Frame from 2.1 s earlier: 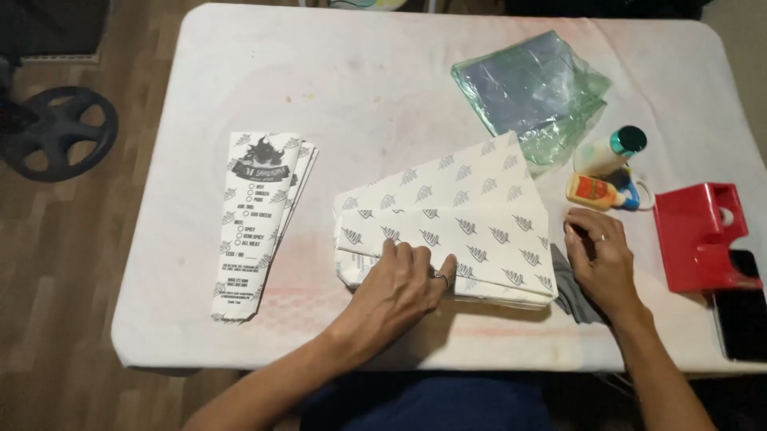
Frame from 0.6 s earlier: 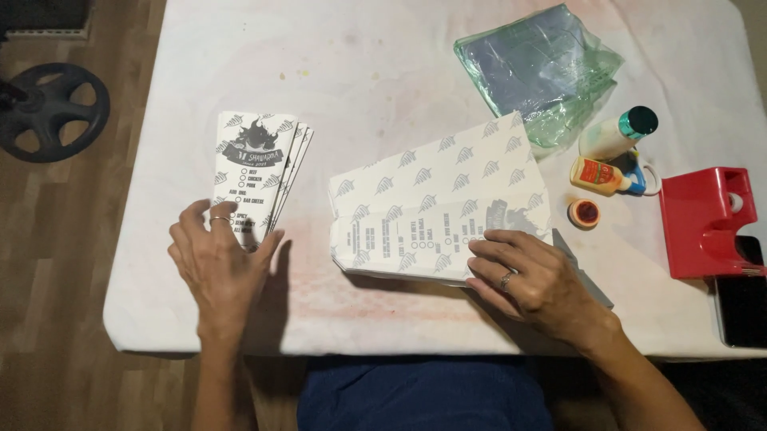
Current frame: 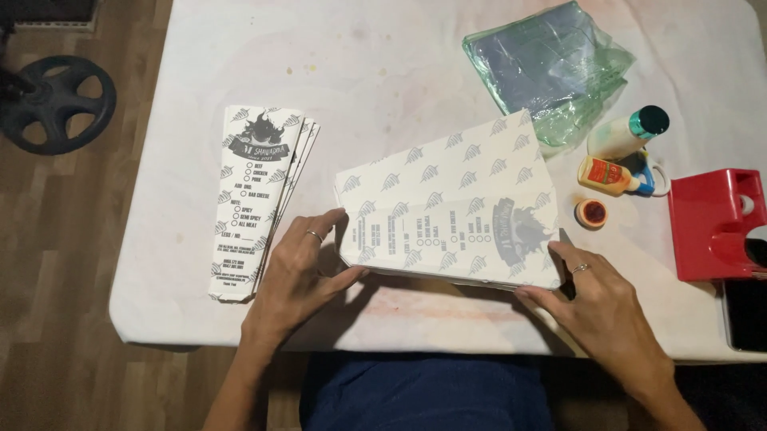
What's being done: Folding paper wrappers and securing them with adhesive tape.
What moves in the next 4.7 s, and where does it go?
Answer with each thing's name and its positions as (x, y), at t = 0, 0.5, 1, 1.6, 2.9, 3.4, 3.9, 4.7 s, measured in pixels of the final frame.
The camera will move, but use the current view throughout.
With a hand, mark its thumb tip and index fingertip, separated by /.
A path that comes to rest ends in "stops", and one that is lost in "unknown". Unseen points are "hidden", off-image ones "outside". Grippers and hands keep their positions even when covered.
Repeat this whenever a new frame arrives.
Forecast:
left hand: (366, 270)/(338, 214) (371, 273)/(349, 225) (371, 270)/(348, 226) (374, 270)/(351, 235) (371, 265)/(356, 234) (372, 265)/(357, 235) (372, 265)/(355, 234) (367, 254)/(357, 234)
right hand: (525, 298)/(556, 241) (520, 296)/(555, 260) (501, 292)/(531, 243) (524, 292)/(553, 266) (464, 273)/(465, 267) (464, 272)/(463, 265) (467, 269)/(464, 265) (456, 275)/(457, 262)

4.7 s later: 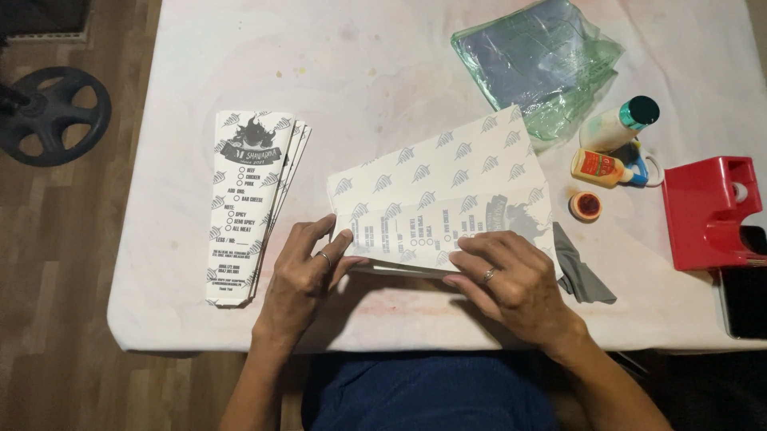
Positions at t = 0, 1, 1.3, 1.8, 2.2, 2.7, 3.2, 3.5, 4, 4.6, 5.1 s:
small round orange cap: (585, 206) (585, 206) (585, 206) (585, 206) (585, 206) (585, 206) (585, 206) (585, 206) (585, 206) (587, 203) (492, 268)
left hand: (361, 254)/(350, 234) (357, 256)/(350, 257) (357, 246)/(345, 253) (358, 247)/(346, 253) (355, 245)/(337, 248) (365, 279)/(382, 250) (385, 297)/(419, 260) (384, 293)/(424, 255) (372, 274)/(445, 257) (376, 279)/(445, 257) (380, 282)/(443, 255)
right hand: (450, 272)/(451, 260) (433, 263)/(435, 265) (437, 255)/(439, 254) (436, 256)/(438, 249) (440, 257)/(440, 251) (457, 255)/(465, 256) (466, 258)/(479, 254) (484, 258)/(496, 257) (502, 263)/(513, 260) (573, 211)/(594, 213) (491, 291)/(483, 269)

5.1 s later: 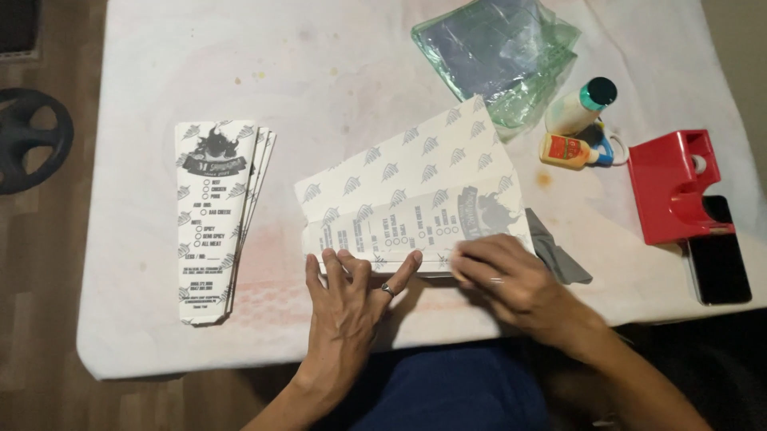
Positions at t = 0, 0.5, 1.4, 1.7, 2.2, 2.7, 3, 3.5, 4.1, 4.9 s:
small round orange cap: (463, 263) (432, 263) (440, 269) (418, 267) (358, 257) (396, 263) (309, 257) (282, 255) (269, 261) (269, 261)
left hand: (356, 287)/(416, 254) (365, 302)/(415, 257) (385, 295)/(416, 254) (381, 287)/(361, 259) (379, 286)/(369, 250) (415, 277)/(402, 266) (314, 269)/(303, 246) (292, 266)/(283, 250) (398, 295)/(405, 270) (425, 277)/(402, 244)
right hand: (465, 286)/(454, 265) (439, 287)/(427, 259) (447, 287)/(439, 267) (421, 289)/(412, 266) (360, 283)/(352, 226) (423, 276)/(421, 262) (426, 271)/(419, 260) (424, 274)/(418, 259) (428, 258)/(417, 254) (400, 119)/(398, 118)

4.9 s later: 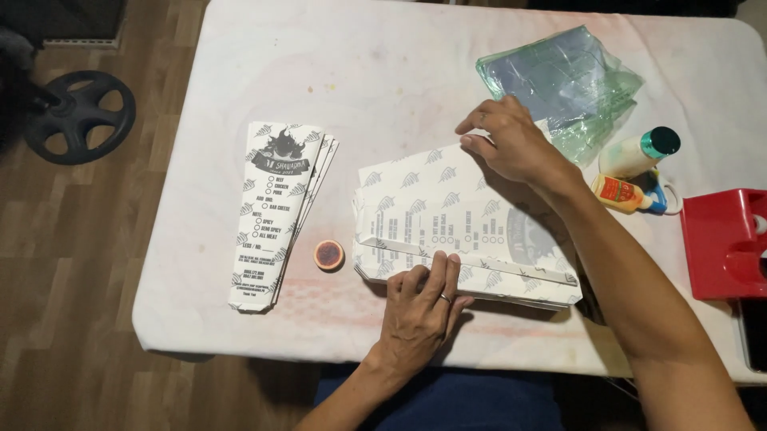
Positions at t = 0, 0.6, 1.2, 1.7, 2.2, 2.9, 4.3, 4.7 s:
printed paper wrapper: (467, 213) (471, 229) (470, 233) (468, 234) (475, 241) (467, 235) stops
left hand: (472, 294)/(455, 258) (469, 289)/(454, 261) (412, 253)/(413, 249) (393, 247)/(405, 246) (394, 255)/(412, 249) (392, 251)/(414, 243) (401, 254)/(406, 258) (398, 259)/(405, 256)
right hand: (463, 140)/(460, 139) (473, 266)/(472, 252) (464, 257)/(469, 261) (490, 272)/(482, 263) (514, 279)/(507, 273) (508, 270)/(505, 259) (536, 275)/(534, 278) (533, 276)/(534, 273)

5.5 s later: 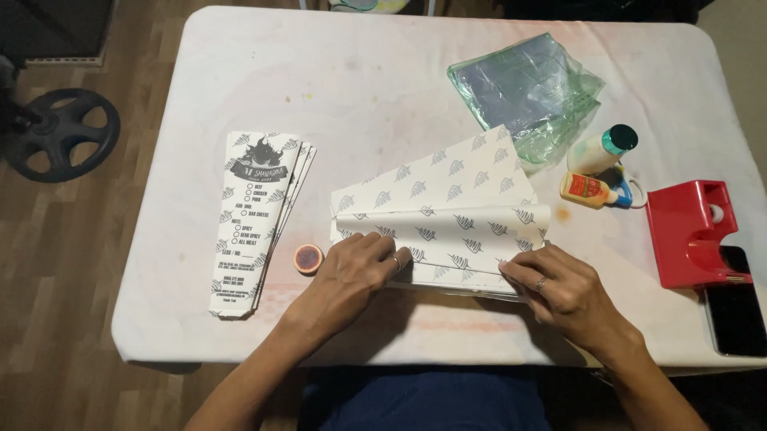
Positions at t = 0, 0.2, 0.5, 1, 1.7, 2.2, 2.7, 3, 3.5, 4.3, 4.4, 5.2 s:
printed paper wrapper: (446, 238) (447, 239) (444, 238) (439, 244) (426, 246) (428, 252) (440, 235) (425, 251) (427, 246) (451, 236) (453, 235) (255, 193)
small round orange cap: (308, 259) (308, 259) (308, 259) (308, 259) (299, 261) hidden hidden hidden hidden (574, 228) (575, 228) (568, 221)
left hand: (393, 259)/(395, 263) (396, 259)/(398, 262) (398, 263)/(406, 260) (437, 294)/(423, 253) (438, 294)/(433, 265) (428, 306)/(437, 281) (420, 293)/(435, 277) (408, 296)/(440, 261) (430, 299)/(437, 268) (417, 261)/(441, 248) (418, 270)/(424, 266) (212, 221)/(220, 205)
right hand: (511, 275)/(507, 275) (509, 274)/(507, 276) (508, 278)/(495, 271) (508, 290)/(488, 269) (308, 281)/(302, 273) (429, 268)/(398, 234) (331, 238)/(319, 224) (505, 238)/(491, 215) (343, 238)/(325, 227) (577, 240)/(576, 217) (574, 235)/(575, 218) (565, 242)/(571, 219)

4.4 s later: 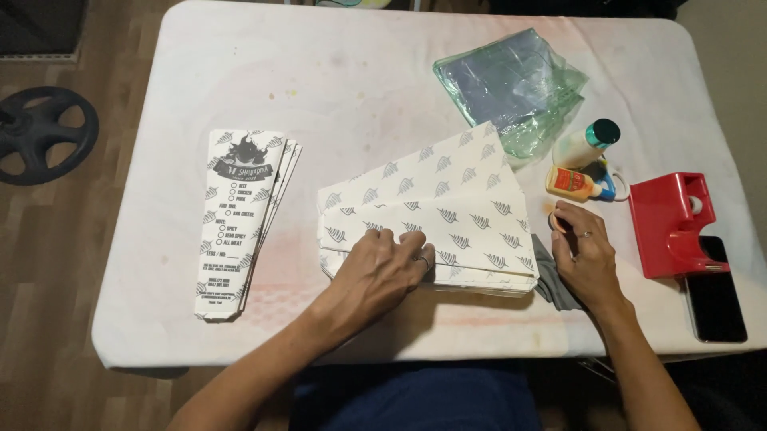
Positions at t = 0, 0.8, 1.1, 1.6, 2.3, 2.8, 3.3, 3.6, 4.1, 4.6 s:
printed paper wrapper: (433, 232) (230, 193) (242, 215) (236, 219) stops
printed paper wrapper: (435, 174) (435, 174) (435, 174) (435, 174) (429, 211) stops
left hand: (402, 268)/(408, 264) (188, 223)/(197, 206) (272, 244)/(218, 227) (296, 237)/(269, 214) (362, 275)/(325, 219) (363, 281)/(328, 226) (361, 278)/(336, 241) (360, 275)/(337, 239) (360, 275)/(336, 239) (361, 264)/(338, 241)
right hand: (556, 229)/(556, 212) (546, 236)/(552, 213) (471, 281)/(463, 270) (466, 275)/(463, 266) (506, 296)/(522, 233) (505, 295)/(528, 250) (444, 280)/(442, 272) (445, 276)/(442, 271) (448, 271)/(443, 270) (445, 269)/(443, 267)

